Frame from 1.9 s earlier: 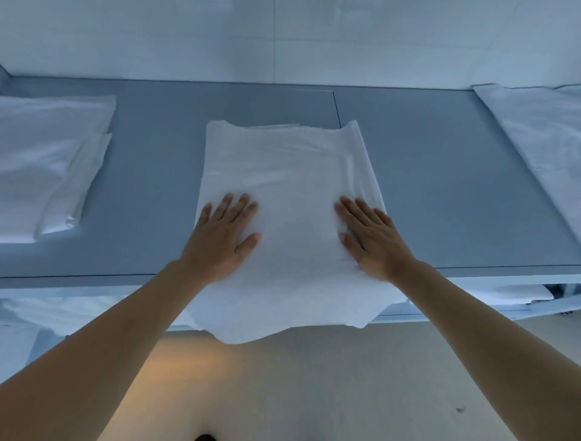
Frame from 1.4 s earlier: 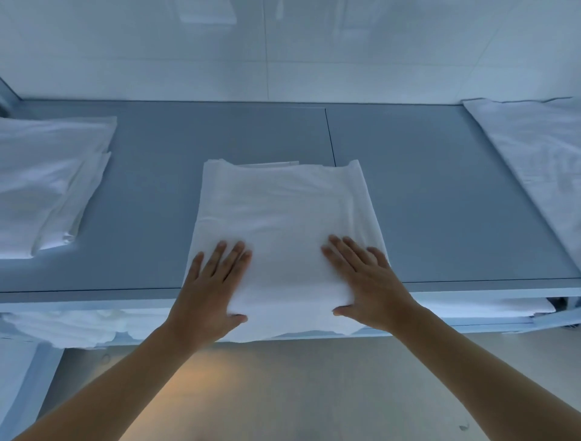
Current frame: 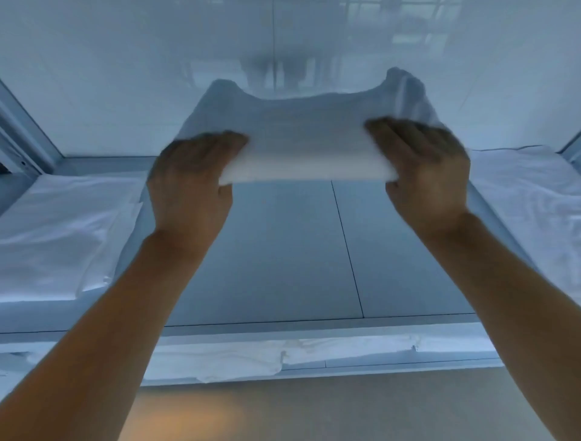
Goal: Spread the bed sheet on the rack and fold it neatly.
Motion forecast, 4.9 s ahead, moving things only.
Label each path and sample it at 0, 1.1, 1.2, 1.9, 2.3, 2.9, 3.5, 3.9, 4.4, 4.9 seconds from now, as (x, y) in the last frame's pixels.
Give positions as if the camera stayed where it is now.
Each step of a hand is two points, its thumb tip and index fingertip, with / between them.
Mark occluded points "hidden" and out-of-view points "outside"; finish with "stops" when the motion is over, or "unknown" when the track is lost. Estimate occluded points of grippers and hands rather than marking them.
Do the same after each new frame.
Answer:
white folded bed sheet: (307, 136) (293, 259) (292, 258) (288, 276) (287, 277) (270, 263) (267, 265) (252, 261) (181, 228) (133, 228)
left hand: (216, 172)/(239, 137) (267, 260)/(261, 239) (265, 257)/(260, 235) (258, 286)/(264, 262) (249, 280)/(254, 261) (212, 275)/(207, 253) (214, 267)/(196, 245) (169, 257)/(158, 230) (30, 223)/(11, 193) outside
right hand: (404, 162)/(377, 121) (325, 240)/(325, 219) (326, 245)/(329, 223) (303, 280)/(303, 252) (297, 275)/(297, 247) (264, 267)/(288, 248) (279, 265)/(303, 242) (246, 254)/(260, 225) (122, 212)/(135, 180) (63, 231)/(99, 210)

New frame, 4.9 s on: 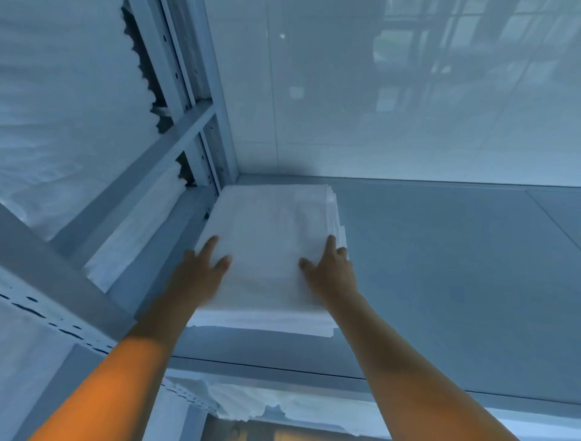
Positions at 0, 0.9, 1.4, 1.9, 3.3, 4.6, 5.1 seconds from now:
white folded bed sheet: (271, 247) (355, 260) (409, 257) stops
white folded sheet pile: (268, 322) (367, 341) hidden hidden hidden hidden hidden
left hand: (228, 254)/(215, 234) (330, 271)/(309, 248) (535, 291)/(507, 262) outside outside outside outside
right hand: (306, 255)/(333, 234) (407, 273)/(434, 252) outside outside outside outside outside

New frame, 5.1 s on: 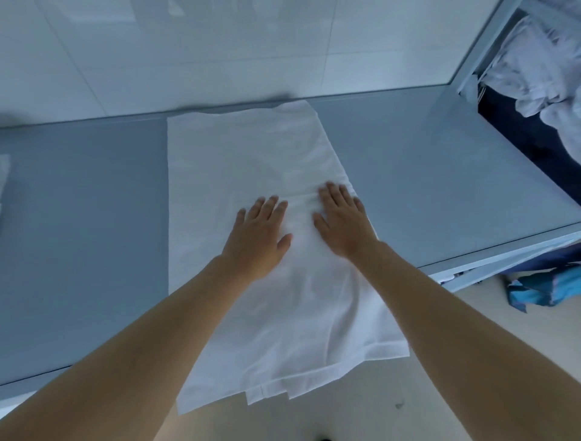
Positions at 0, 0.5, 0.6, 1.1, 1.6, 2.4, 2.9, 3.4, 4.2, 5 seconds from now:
white bed sheet: (272, 246) (285, 233) (284, 232) (245, 251) (226, 266) (230, 268) (230, 274) (213, 309) (211, 262) (223, 244)
left hand: (289, 230)/(282, 197) (300, 225)/(289, 195) (300, 227)/(289, 197) (286, 290)/(273, 254) (242, 321)/(226, 279) (222, 355)/(211, 286) (197, 362)/(207, 296) (128, 286)/(163, 242) (221, 338)/(186, 291) (238, 278)/(228, 245)
right hand: (316, 214)/(324, 187) (336, 253)/(344, 219) (337, 259)/(344, 226) (294, 256)/(286, 224) (296, 296)/(290, 256) (306, 328)/(290, 262) (306, 327)/(288, 265) (320, 252)/(292, 218) (318, 299)/(285, 256) (268, 209)/(265, 178)

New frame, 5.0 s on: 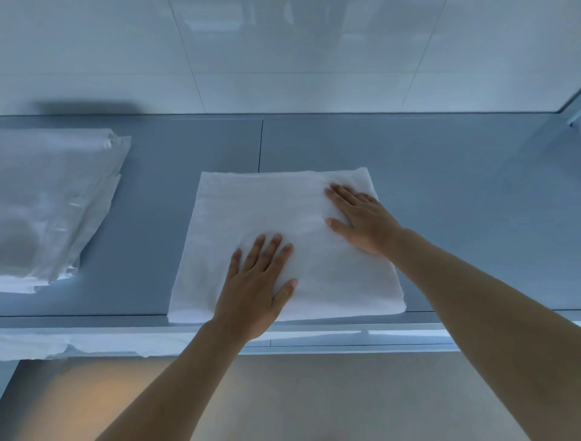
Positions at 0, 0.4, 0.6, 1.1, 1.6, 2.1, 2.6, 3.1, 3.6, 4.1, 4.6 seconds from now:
white bed sheet: (287, 244) (288, 242) (281, 247) (274, 257) (268, 254) (261, 255) (185, 244) outside outside outside (1, 254)
left hand: (291, 277)/(287, 244) (278, 265)/(282, 239) (281, 273)/(266, 245) (256, 277)/(254, 241) (233, 272)/(222, 242) (222, 257)/(192, 230) (145, 232)/(132, 197) outside outside outside outside
right hand: (329, 218)/(331, 188) (335, 232)/(352, 203) (325, 255)/(357, 234) (308, 270)/(322, 234) (294, 290)/(306, 252) (301, 250)/(335, 227) (238, 241)/(256, 209) (57, 172)/(69, 132) (9, 196)/(39, 168) outside/(70, 174) (33, 255)/(104, 222)

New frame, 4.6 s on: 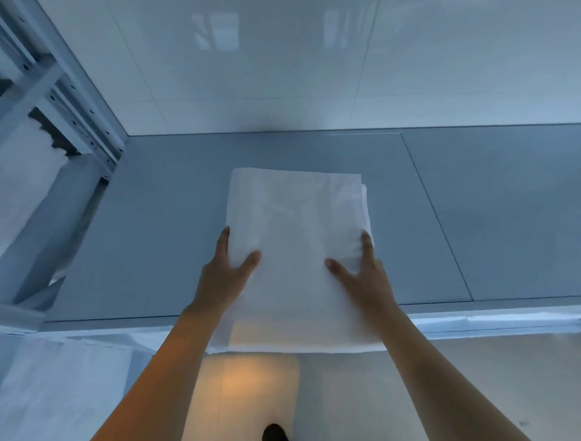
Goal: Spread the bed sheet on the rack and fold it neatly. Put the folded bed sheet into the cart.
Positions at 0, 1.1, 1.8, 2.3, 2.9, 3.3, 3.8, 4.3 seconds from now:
white bed sheet: (295, 259) (385, 268) (538, 362) outside hidden hidden hidden hidden
left hand: (258, 252)/(227, 228) (363, 270)/(320, 260) (507, 354)/(450, 295) outside unknown
right hand: (328, 259)/(366, 231) (404, 275)/(449, 237) (569, 390)/outside outside unknown

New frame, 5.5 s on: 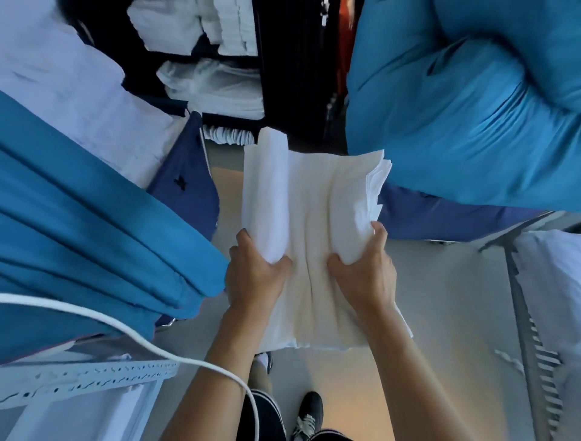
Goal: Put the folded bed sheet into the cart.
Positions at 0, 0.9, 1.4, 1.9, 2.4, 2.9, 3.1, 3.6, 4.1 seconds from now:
white bed sheet: (311, 247) (242, 119) (256, 67) (264, 62) (238, 55) (215, 67) (217, 75) (221, 92) (231, 92)
left hand: (285, 255)/(251, 237) (224, 125)/(204, 120) (241, 73)/(222, 69) (252, 65)/(231, 60) (227, 60)/(208, 60) (207, 74)/(190, 76) (209, 78)/(193, 83) (216, 99)/(201, 97) (223, 94)/(212, 90)
right hand: (339, 257)/(369, 226) (258, 121)/(277, 100) (271, 67)/(291, 48) (275, 62)/(289, 51) (249, 53)/(258, 41) (224, 67)/(231, 52) (225, 76)/(232, 62) (229, 91)/(236, 78) (238, 90)/(247, 80)

